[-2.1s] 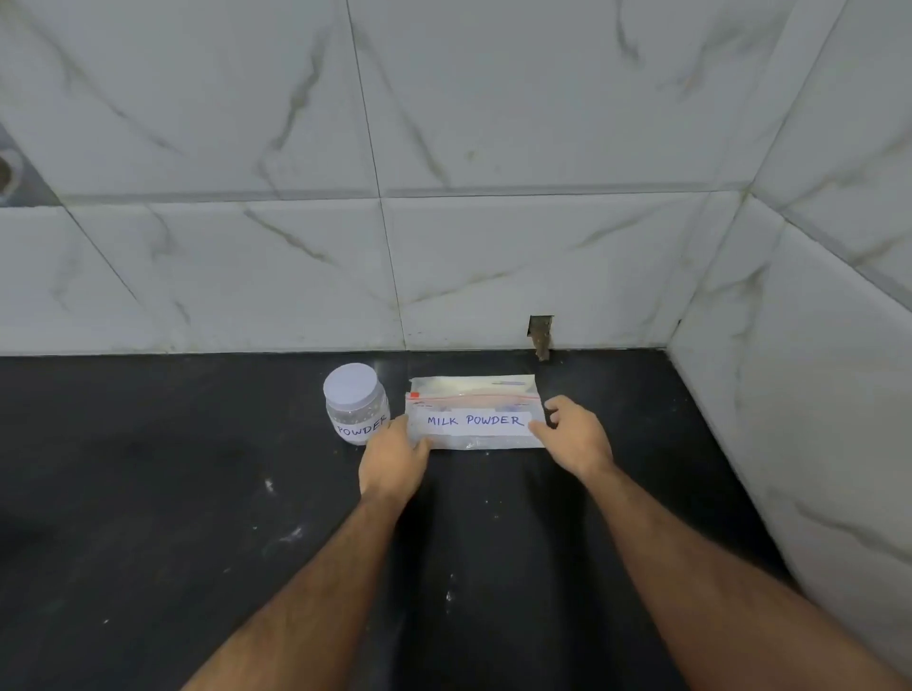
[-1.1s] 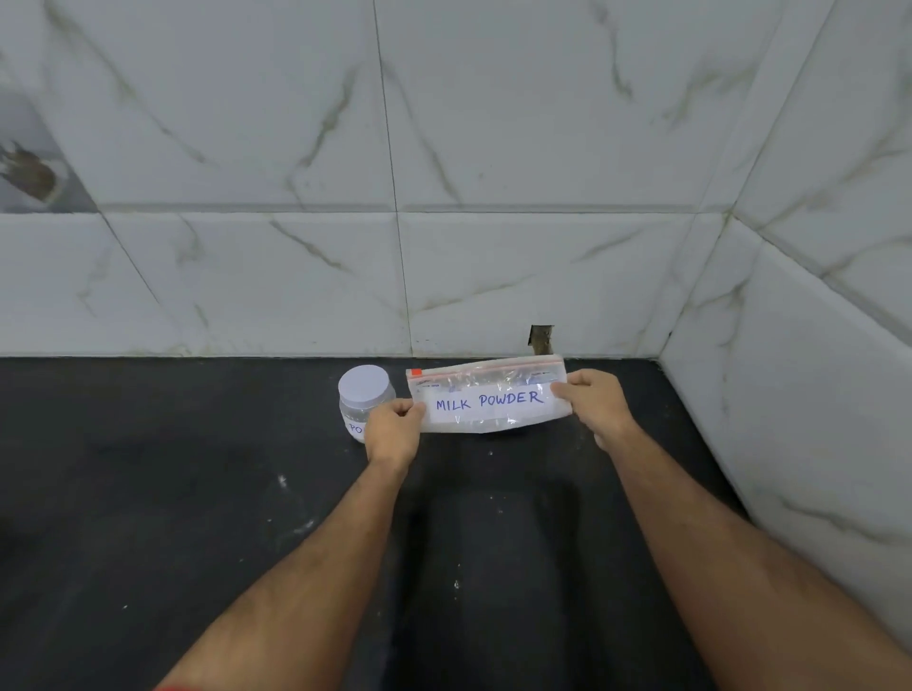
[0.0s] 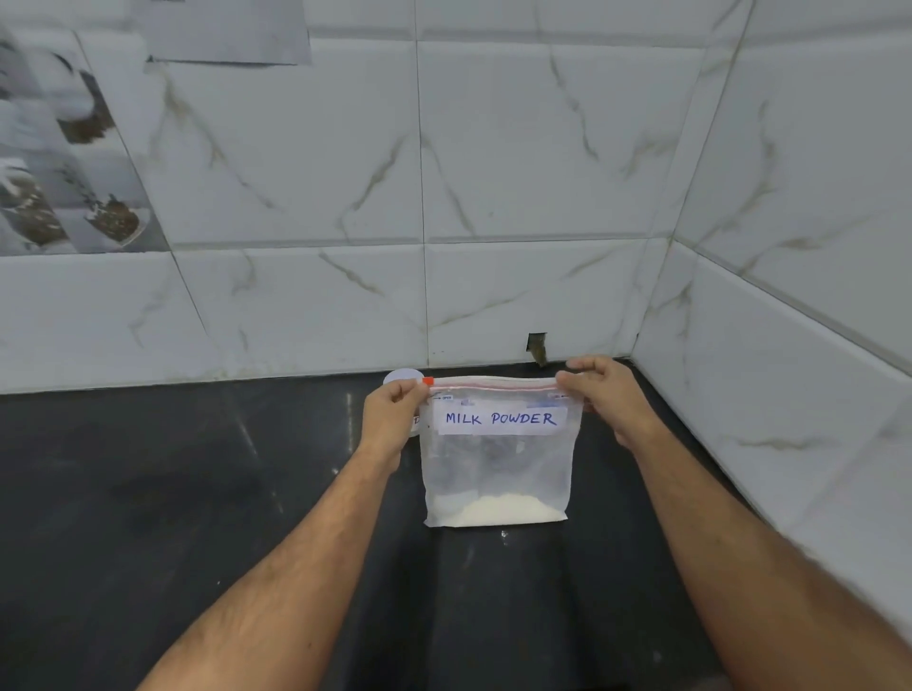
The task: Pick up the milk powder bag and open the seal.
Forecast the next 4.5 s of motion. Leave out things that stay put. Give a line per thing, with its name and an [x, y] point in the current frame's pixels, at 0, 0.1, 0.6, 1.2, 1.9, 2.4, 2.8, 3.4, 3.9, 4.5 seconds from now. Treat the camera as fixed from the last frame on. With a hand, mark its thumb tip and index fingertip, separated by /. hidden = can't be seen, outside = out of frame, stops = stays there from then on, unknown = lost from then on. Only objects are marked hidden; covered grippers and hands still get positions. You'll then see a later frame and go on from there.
clear zip bag of milk powder: [499, 452] [499, 452] [485, 458] [483, 456] [487, 447] [479, 446] [481, 442] [485, 439] [497, 435] [536, 425]
left hand: [427, 384]/[433, 391] [425, 387]/[429, 390] [417, 388]/[423, 395] [410, 389]/[415, 394] [403, 382]/[406, 390] [394, 380]/[397, 388] [396, 375]/[400, 382] [403, 375]/[406, 381] [404, 359]/[392, 365] [514, 360]/[511, 375]
right hand: [556, 379]/[564, 373] [545, 370]/[556, 361] [426, 385]/[429, 387] [434, 386]/[435, 392] [502, 379]/[503, 386] [546, 378]/[554, 386] [558, 380]/[562, 387] [499, 382]/[516, 392] [530, 378]/[536, 389] [554, 372]/[555, 378]

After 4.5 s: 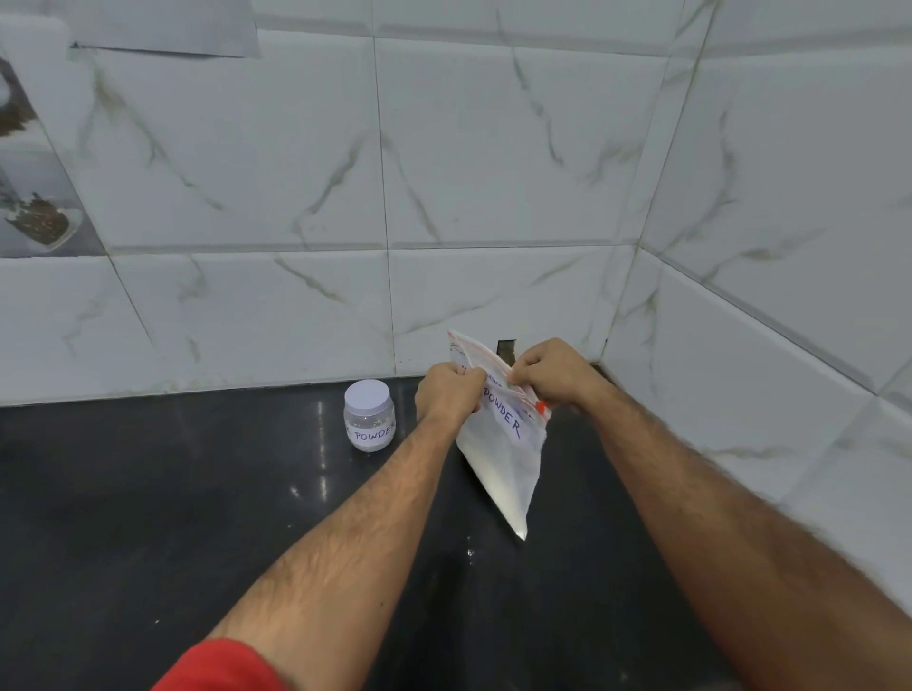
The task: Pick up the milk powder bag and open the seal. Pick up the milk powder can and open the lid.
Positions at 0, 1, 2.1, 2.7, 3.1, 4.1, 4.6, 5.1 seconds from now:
clear zip bag of milk powder: [503, 437] [513, 370] [519, 394] stops
clear labelled milk powder jar: [370, 423] [370, 423] [370, 423] [370, 423] [374, 423] [357, 483] [379, 454] [378, 457]
round white jar lid: [366, 395] [366, 395] [366, 395] [366, 395] [369, 396] [346, 436] [374, 402] [369, 406]
left hand: [479, 372]/[475, 388] [512, 302]/[506, 325] [501, 415]/[492, 398] [352, 418]/[335, 399] [352, 440]/[342, 411] [342, 416]/[350, 416] [380, 393]/[390, 396] [377, 403]/[386, 419]
right hand: [519, 384]/[520, 390] [553, 339]/[554, 340] [549, 392]/[554, 378] [403, 435]/[413, 398] [387, 446]/[391, 408] [337, 509]/[361, 466] [357, 462]/[370, 441] [343, 476]/[387, 427]

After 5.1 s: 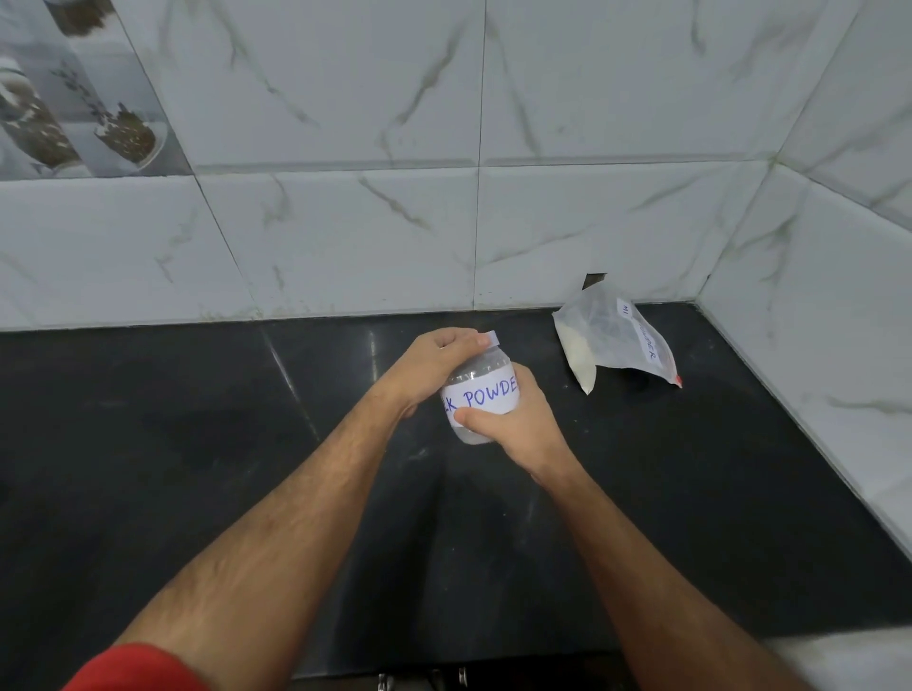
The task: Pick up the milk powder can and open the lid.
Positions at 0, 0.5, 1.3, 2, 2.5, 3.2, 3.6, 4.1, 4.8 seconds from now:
clear labelled milk powder jar: [480, 395] [496, 390] [493, 393] [494, 395] [483, 406] [479, 414] [458, 433] [446, 443] [411, 428]
round white jar lid: [477, 342] [489, 344] [483, 347] [481, 348] [472, 358] [388, 401] [354, 443] [352, 454] [346, 454]
left hand: [489, 339]/[495, 356] [464, 343]/[461, 324] [477, 359]/[452, 321] [472, 360]/[449, 323] [496, 383]/[484, 340] [391, 372]/[397, 392] [354, 451]/[344, 444] [355, 451]/[326, 448] [372, 448]/[390, 423]
right hand: [453, 413]/[492, 365] [481, 402]/[507, 366] [475, 411]/[511, 365] [477, 415]/[511, 365] [463, 433]/[498, 373] [464, 432]/[489, 390] [443, 461]/[471, 415] [435, 476]/[457, 426] [399, 463]/[423, 410]

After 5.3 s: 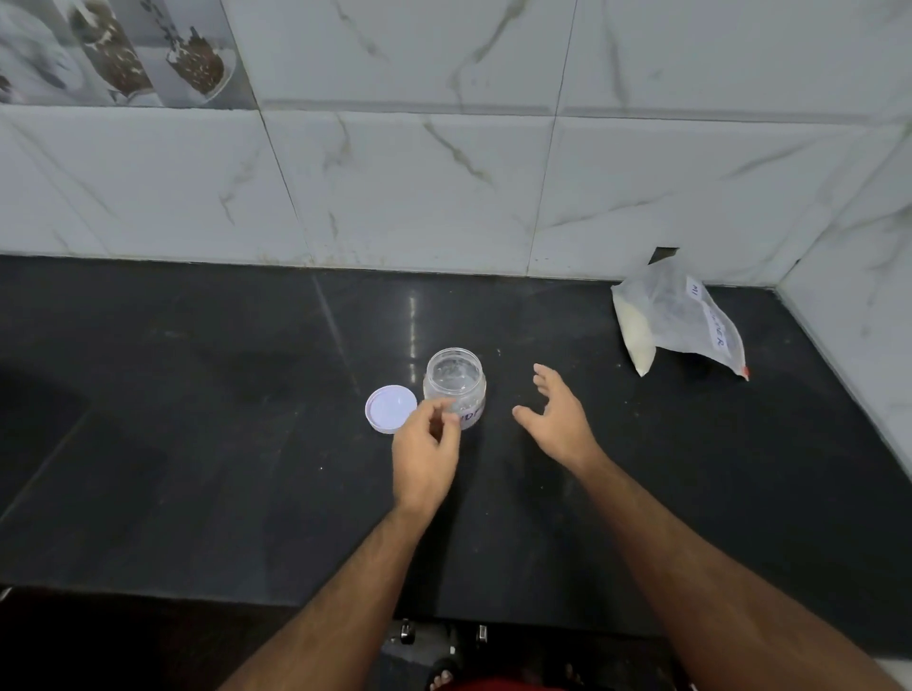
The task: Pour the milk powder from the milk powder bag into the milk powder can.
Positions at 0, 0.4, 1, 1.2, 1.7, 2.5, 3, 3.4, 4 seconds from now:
clear zip bag of milk powder: [674, 316] [674, 316] [674, 316] [679, 311] [695, 289] [631, 342] [627, 360] [612, 366] [634, 346]
left hand: [451, 414]/[457, 409] [572, 394]/[574, 384] [687, 351]/[683, 328] [694, 342]/[689, 320] [708, 267]/[696, 267] [650, 254]/[634, 278] [639, 299]/[644, 313] [604, 302]/[614, 314] [574, 313]/[590, 283]
right hand: [515, 411]/[536, 368] [630, 387]/[636, 374] [745, 362]/[733, 371] [742, 346]/[734, 353] [759, 282]/[749, 273] [667, 328]/[663, 344] [684, 261]/[681, 299] [674, 292]/[676, 311] [702, 283]/[672, 285]

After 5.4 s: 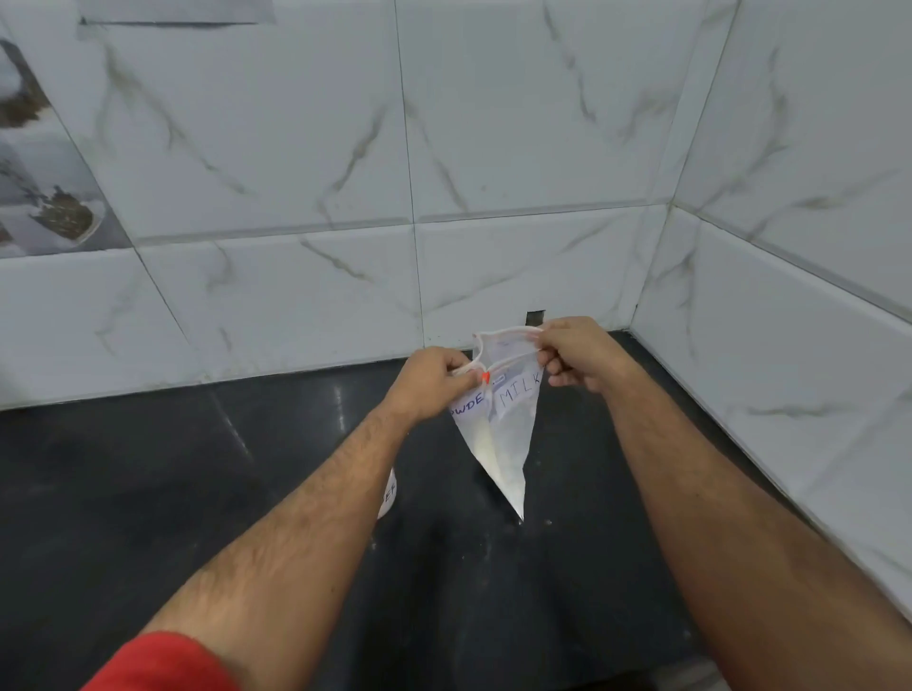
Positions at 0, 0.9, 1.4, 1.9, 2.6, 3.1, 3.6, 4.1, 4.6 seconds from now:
clear zip bag of milk powder: [502, 413] [457, 311] [437, 302] [440, 297] [431, 296] [457, 291] [510, 207] [456, 250] [418, 335]
left hand: [479, 371]/[463, 389] [403, 214]/[425, 223] [365, 227]/[397, 224] [366, 240]/[392, 235] [363, 244]/[384, 239] [416, 222]/[432, 210] [450, 175]/[457, 182] [375, 248]/[399, 255] [353, 372]/[330, 344]
right hand: [536, 338]/[529, 341] [531, 300]/[511, 296] [529, 277]/[516, 276] [537, 258]/[538, 258] [533, 247]/[529, 250] [552, 269]/[542, 271] [596, 344]/[505, 301] [623, 312]/[540, 256] [560, 319]/[488, 323]

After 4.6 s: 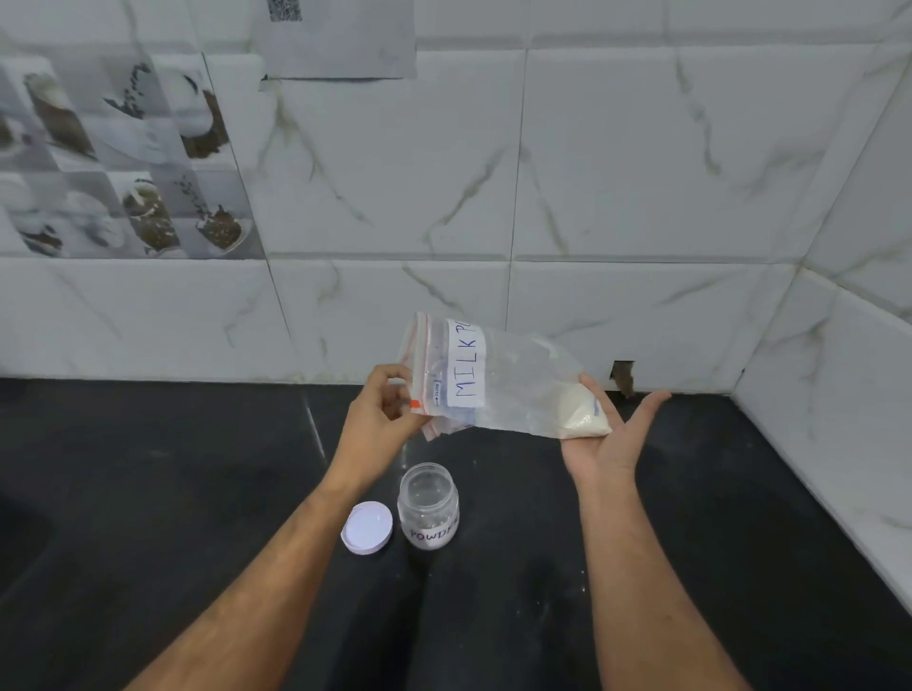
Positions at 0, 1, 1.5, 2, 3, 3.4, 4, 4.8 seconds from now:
clear zip bag of milk powder: [502, 380] [483, 428] [472, 428] [476, 431] [453, 414] [441, 418] stops
left hand: [435, 409]/[417, 379] [405, 461]/[409, 473] [414, 468]/[398, 484] [414, 477]/[400, 486] [411, 474]/[412, 483] [413, 480]/[409, 461] [410, 490]/[411, 478] [410, 487]/[413, 482]
right hand: [655, 383]/[573, 375] [576, 391]/[556, 412] [537, 396]/[537, 396] [546, 428]/[541, 401] [531, 387]/[516, 364] [514, 379]/[496, 356] [505, 362]/[500, 368] [519, 361]/[490, 362]

